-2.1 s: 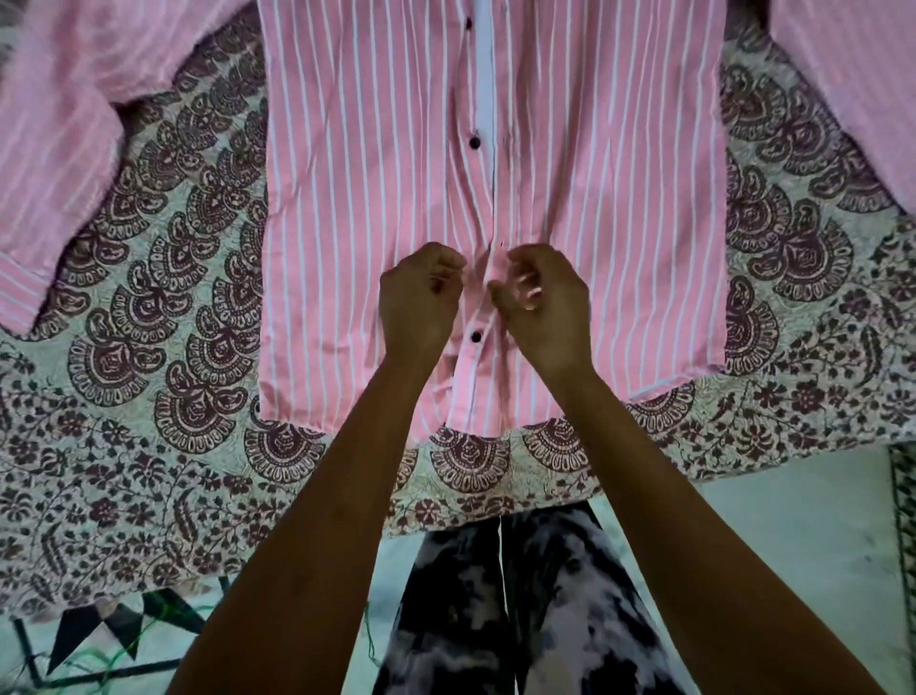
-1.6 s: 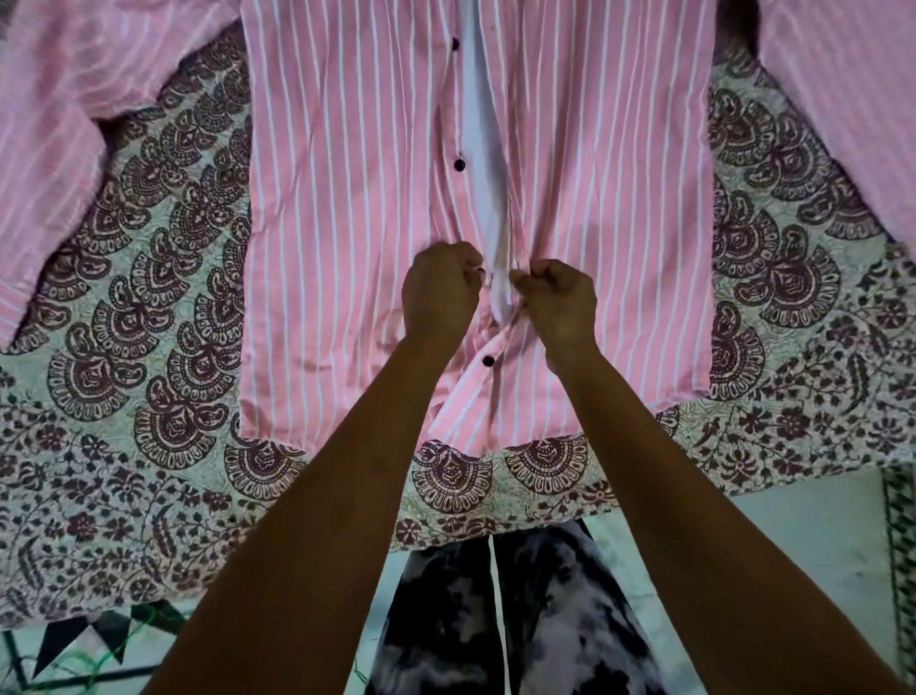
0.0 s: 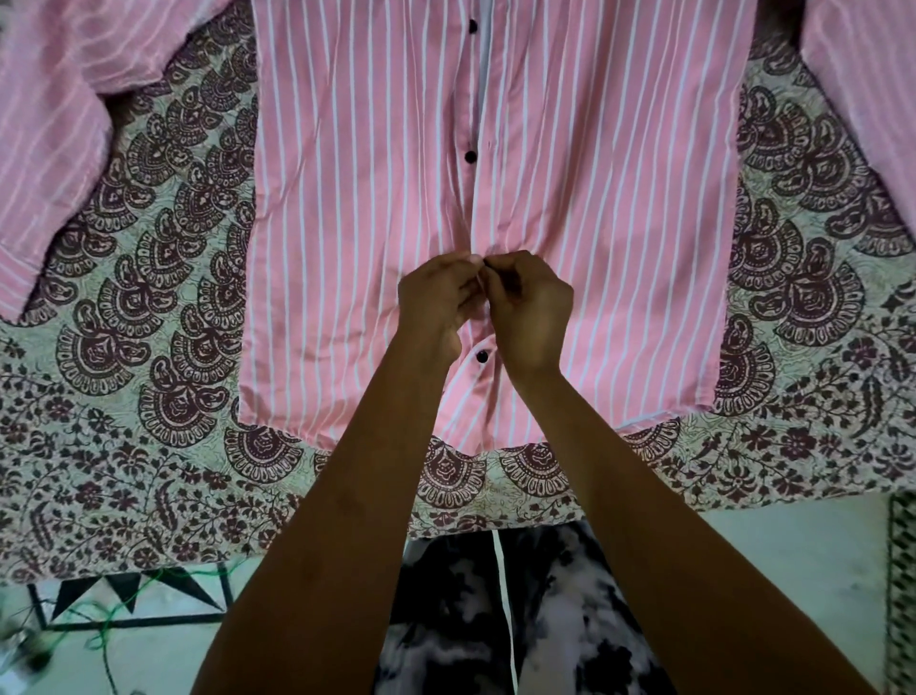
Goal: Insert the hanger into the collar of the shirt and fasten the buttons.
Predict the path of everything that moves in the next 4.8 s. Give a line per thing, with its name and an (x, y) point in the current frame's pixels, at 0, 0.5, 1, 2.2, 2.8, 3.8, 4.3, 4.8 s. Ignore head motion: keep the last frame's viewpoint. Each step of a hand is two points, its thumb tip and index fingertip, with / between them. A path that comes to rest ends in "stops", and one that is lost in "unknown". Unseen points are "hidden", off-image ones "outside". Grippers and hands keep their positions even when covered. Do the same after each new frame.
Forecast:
pink striped shirt: (494, 155) (497, 149) (485, 129) (506, 120) (498, 124) (489, 118) (491, 124) (500, 123)
left hand: (477, 267)/(477, 259) (459, 252)/(465, 249) (447, 180)/(463, 149) (485, 141)/(499, 144) (471, 144)/(485, 147) (485, 141)/(493, 135) (483, 148)/(488, 138) (482, 131)/(494, 130)
right hand: (494, 270)/(490, 263) (483, 265)/(477, 259) (488, 172)/(491, 146) (513, 157)/(510, 149) (504, 159)/(492, 149) (492, 151)/(492, 146) (501, 153)/(497, 145) (507, 147)/(503, 141)

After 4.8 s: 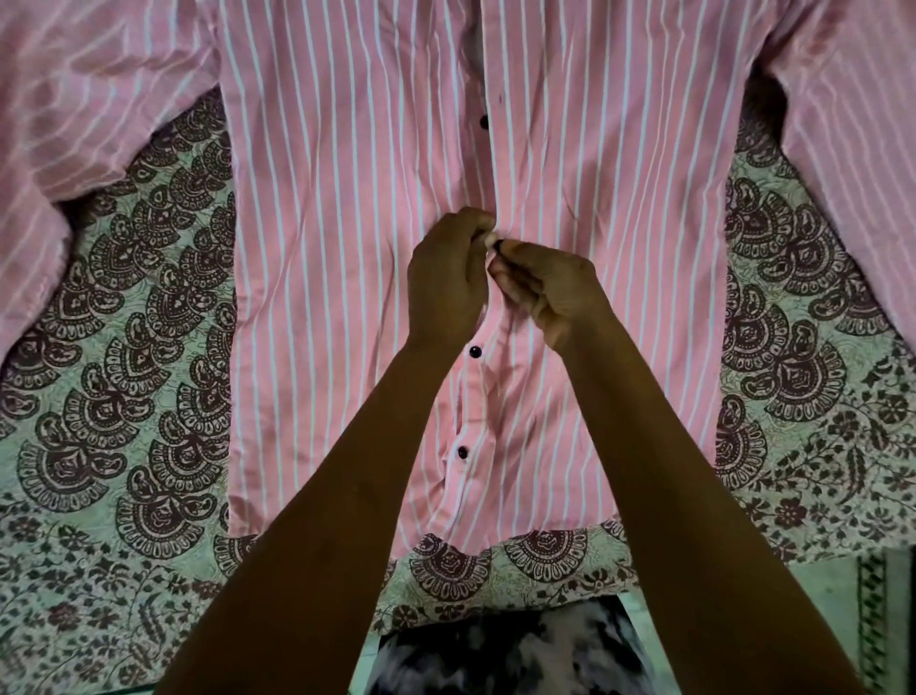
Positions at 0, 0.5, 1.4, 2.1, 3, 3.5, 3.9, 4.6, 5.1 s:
pink striped shirt: (494, 229) (485, 215) (495, 219) (494, 225) (484, 225) (491, 221) (492, 209) (489, 199) (491, 201)
left hand: (476, 238)/(488, 234) (434, 166)/(453, 151) (480, 103)/(479, 108) (499, 97)/(498, 111) (486, 109)/(491, 101) (478, 94)/(474, 91) outside outside outside
right hand: (502, 251)/(498, 249) (506, 175)/(505, 148) (511, 121)/(513, 109) (512, 120)/(509, 106) (502, 117)/(492, 119) (505, 122)/(501, 112) (495, 12)/outside outside outside

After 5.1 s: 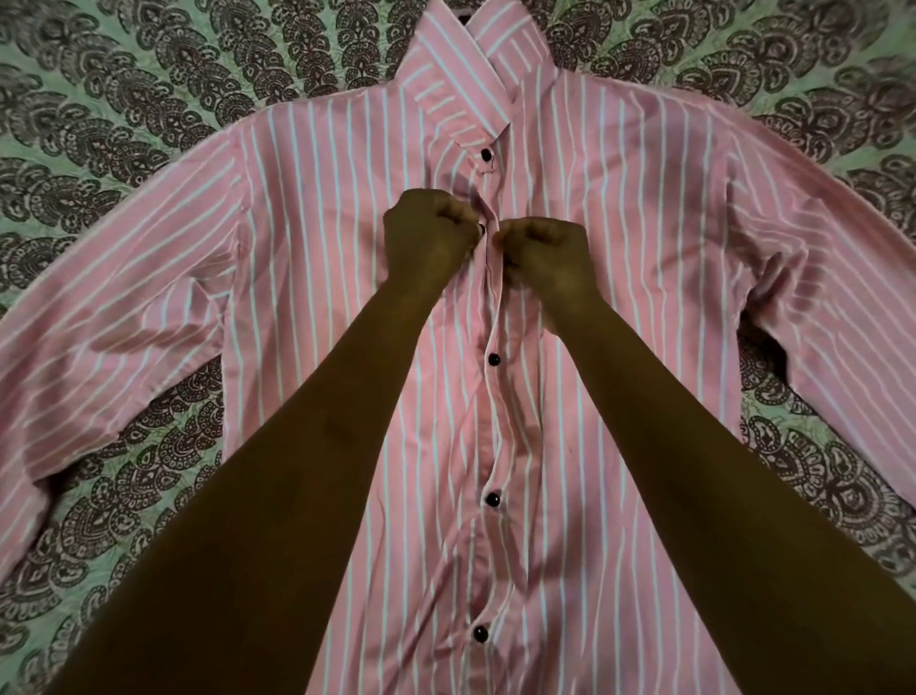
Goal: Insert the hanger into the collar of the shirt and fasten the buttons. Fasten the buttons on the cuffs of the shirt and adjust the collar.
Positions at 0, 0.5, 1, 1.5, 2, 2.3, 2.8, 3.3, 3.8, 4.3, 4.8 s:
pink striped shirt: (490, 447) (488, 449) (488, 451) (488, 452) (489, 454) (490, 451) (492, 452) (486, 457) (486, 457) (486, 457) (507, 454)
left hand: (470, 234)/(482, 225) (482, 221)/(476, 212) (478, 230)/(488, 224) (477, 228)/(474, 233) (458, 240)/(468, 232) (456, 245)/(469, 233) (470, 248)/(462, 236) (459, 319)/(463, 307) (697, 600)/(696, 540) outside outside
right hand: (499, 247)/(489, 241) (500, 245)/(494, 232) (503, 244)/(488, 236) (478, 244)/(479, 244) (478, 232)/(474, 248) (478, 230)/(472, 244) (482, 229)/(476, 238) (521, 308)/(527, 281) (806, 617)/(809, 575) outside outside

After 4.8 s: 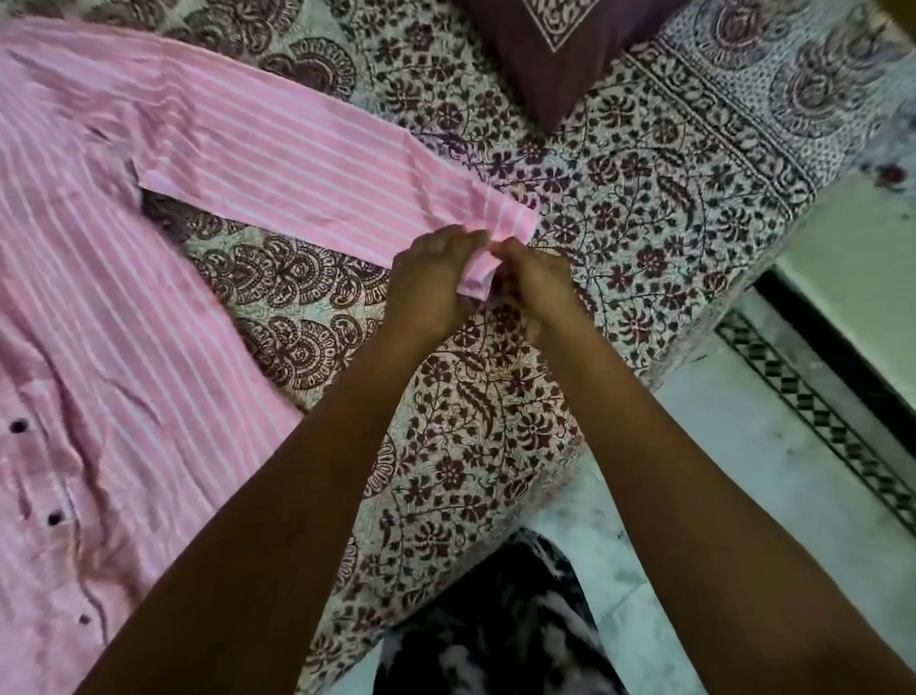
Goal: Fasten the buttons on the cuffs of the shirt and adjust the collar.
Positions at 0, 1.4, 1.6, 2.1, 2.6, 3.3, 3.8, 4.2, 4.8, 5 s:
pink striped shirt: (93, 387) (67, 392) (63, 398) (65, 402) (68, 403) (75, 408) (75, 406) (68, 411) stops
left hand: (474, 294)/(480, 233) (450, 290)/(461, 257) (452, 294)/(461, 312) (431, 321)/(400, 294) (417, 305)/(370, 273) (427, 310)/(428, 293) (424, 310)/(432, 297) (415, 314)/(430, 305) (424, 304)/(423, 295) (418, 309)/(423, 298)
right hand: (491, 252)/(489, 264) (498, 273)/(490, 268) (498, 264)/(487, 257) (474, 232)/(475, 256) (489, 269)/(500, 249) (463, 292)/(469, 281) (444, 320)/(456, 296) (440, 314)/(458, 292) (439, 303)/(441, 294) (437, 309)/(446, 293)

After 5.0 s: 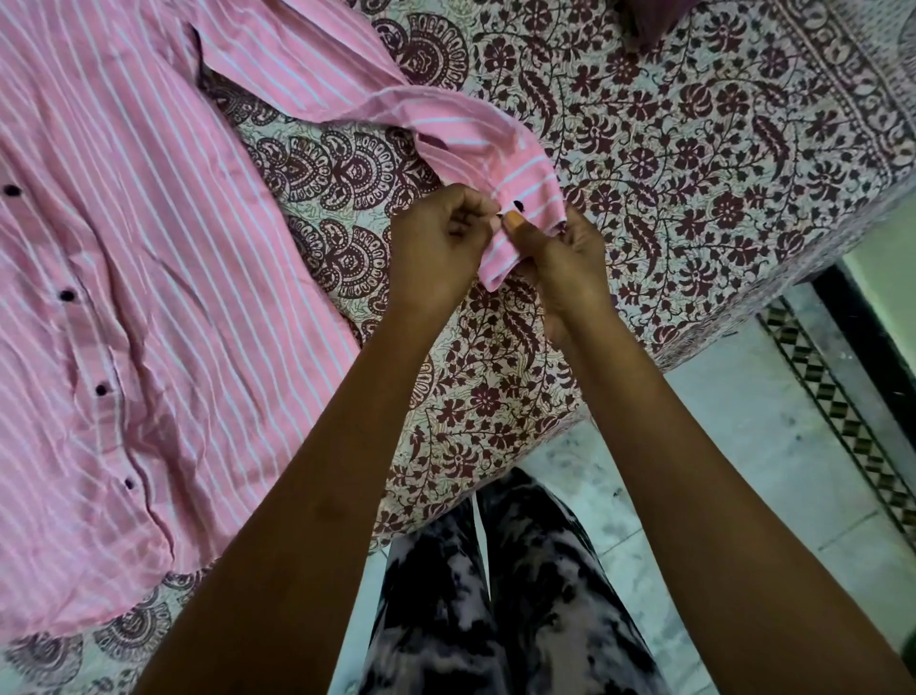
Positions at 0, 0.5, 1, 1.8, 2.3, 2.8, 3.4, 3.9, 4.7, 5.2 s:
pink striped shirt: (114, 294) (114, 296) (115, 299) (114, 297) (119, 300) (118, 299) (114, 290) (128, 281) (56, 301) (56, 301)
left hand: (486, 222)/(493, 212) (485, 206)/(478, 212) (478, 215)/(490, 200) (478, 212)/(476, 195) (471, 205)/(482, 209) (477, 212)/(485, 226) (509, 228)/(504, 221) (550, 213)/(544, 211) (453, 376)/(414, 269) outside
right hand: (505, 226)/(514, 212) (500, 226)/(510, 203) (502, 212)/(500, 197) (497, 213)/(496, 206) (488, 221)/(516, 182) (492, 213)/(489, 200) (615, 197)/(598, 193) (629, 184)/(655, 162) (663, 408)/(684, 299) outside/(183, 509)

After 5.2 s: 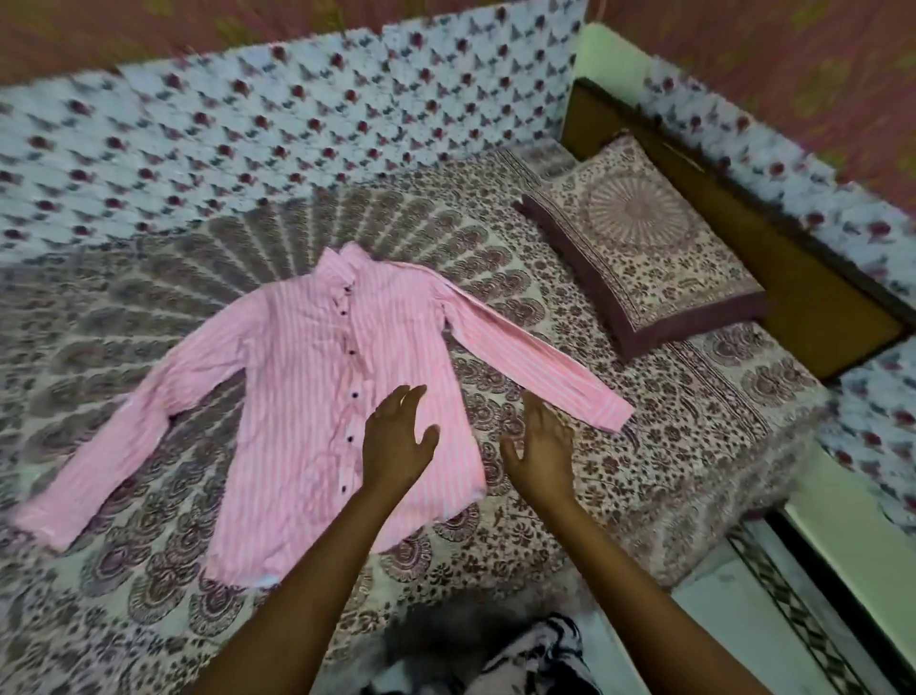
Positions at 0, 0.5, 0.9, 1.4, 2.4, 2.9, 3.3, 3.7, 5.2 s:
pink striped shirt: (348, 398) (348, 398) (348, 398) (348, 398) (346, 410) (343, 423) (332, 425) (340, 427) (346, 433)
left hand: (435, 428)/(420, 391) (203, 500)/(194, 467) (139, 522)/(141, 508) (119, 522)/(108, 499) (119, 491)/(119, 478) (124, 520)/(112, 498) (110, 503)/(89, 483) (126, 497)/(130, 480) (140, 485)/(146, 480)
right hand: (504, 438)/(525, 399) (272, 504)/(300, 455) (183, 505)/(209, 469) (178, 508)/(197, 485) (170, 484)/(168, 478) (155, 513)/(159, 505) (145, 489)/(142, 488) (144, 488)/(139, 489) (151, 495)/(145, 491)

